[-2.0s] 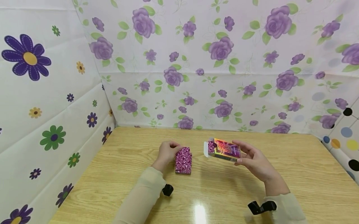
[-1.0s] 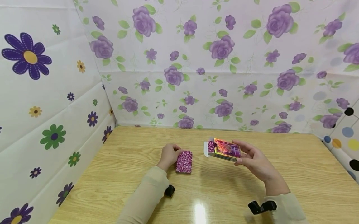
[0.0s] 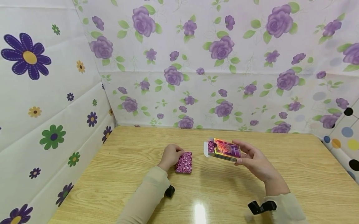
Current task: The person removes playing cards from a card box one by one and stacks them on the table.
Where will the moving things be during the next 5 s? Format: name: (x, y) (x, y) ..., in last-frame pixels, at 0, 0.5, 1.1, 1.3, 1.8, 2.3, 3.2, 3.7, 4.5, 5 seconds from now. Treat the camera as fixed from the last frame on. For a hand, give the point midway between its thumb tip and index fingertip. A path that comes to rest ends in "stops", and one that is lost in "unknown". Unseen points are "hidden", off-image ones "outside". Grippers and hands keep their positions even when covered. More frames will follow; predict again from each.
purple patterned playing card: (211, 147) (211, 147) (211, 147) (211, 147) (211, 147) (210, 148) (210, 149) (209, 150) (206, 150) (204, 149)
left hand: (182, 150) (179, 145) (175, 142) (176, 142) (180, 140) (188, 140) (198, 144) (204, 150) (200, 149) (196, 147)

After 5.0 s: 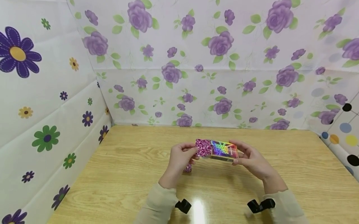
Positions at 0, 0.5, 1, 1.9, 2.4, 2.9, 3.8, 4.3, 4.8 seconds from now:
purple patterned playing card: (204, 147) (201, 146) (198, 145) (187, 145) (182, 148) (182, 151) (181, 155) (183, 157) (183, 159)
left hand: (195, 146) (190, 143) (185, 141) (175, 137) (173, 139) (173, 140) (175, 142) (178, 145) (180, 147)

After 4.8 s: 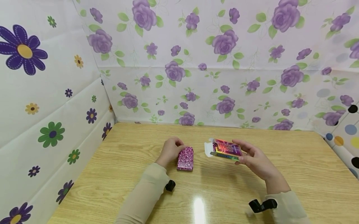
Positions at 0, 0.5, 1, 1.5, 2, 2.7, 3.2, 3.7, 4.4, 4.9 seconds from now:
left hand: (183, 145) (183, 147) (183, 148) (183, 146) (183, 141) (189, 137) (195, 137) (202, 140) (205, 146) (210, 148)

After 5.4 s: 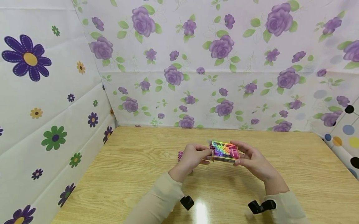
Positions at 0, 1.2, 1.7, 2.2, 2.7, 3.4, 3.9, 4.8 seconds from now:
purple patterned playing card: (211, 149) (208, 150) (206, 149) (204, 148) (202, 148) (195, 147) (188, 148) (183, 153)
left hand: (210, 150) (202, 148) (199, 146) (196, 145) (192, 144) (184, 142) (178, 139) (177, 139)

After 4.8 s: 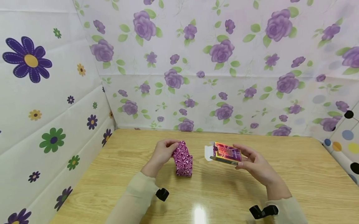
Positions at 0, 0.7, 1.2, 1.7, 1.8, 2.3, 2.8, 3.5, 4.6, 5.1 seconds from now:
purple patterned playing card: (182, 156) (181, 159) (182, 160) (182, 161) (183, 162) (184, 163) (184, 163) (184, 164) (185, 165) (185, 166)
left hand: (177, 142) (179, 145) (180, 145) (181, 148) (181, 148) (182, 150) (183, 151) stops

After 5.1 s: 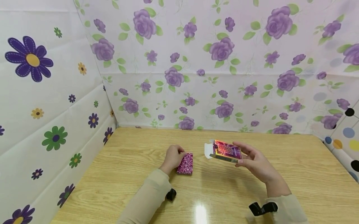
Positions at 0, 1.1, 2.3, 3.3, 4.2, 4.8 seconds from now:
purple patterned playing card: (185, 164) (174, 159) stops
left hand: (183, 151) (186, 143) (196, 144) (203, 147) stops

